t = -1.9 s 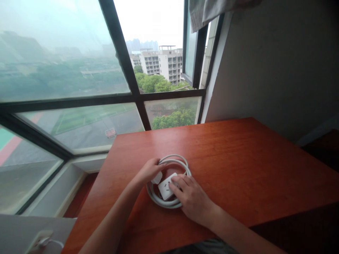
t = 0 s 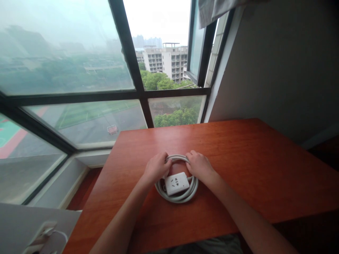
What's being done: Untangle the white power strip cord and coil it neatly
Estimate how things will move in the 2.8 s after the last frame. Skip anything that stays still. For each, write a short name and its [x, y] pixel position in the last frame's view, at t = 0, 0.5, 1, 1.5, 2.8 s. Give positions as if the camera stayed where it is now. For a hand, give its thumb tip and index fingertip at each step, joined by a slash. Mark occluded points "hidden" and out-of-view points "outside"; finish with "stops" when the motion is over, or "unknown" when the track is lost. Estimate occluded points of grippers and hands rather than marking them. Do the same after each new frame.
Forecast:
white power strip with coiled cord: [177, 181] [180, 176] [210, 149] [221, 148] [221, 147]
left hand: [171, 160]/[168, 162] [170, 156]/[168, 159] [168, 155]/[167, 155] [173, 159]/[172, 160] [178, 159]/[179, 157]
right hand: [188, 161]/[188, 160] [193, 158]/[192, 159] [224, 146]/[224, 144] [236, 148]/[238, 147] [204, 147]/[213, 136]

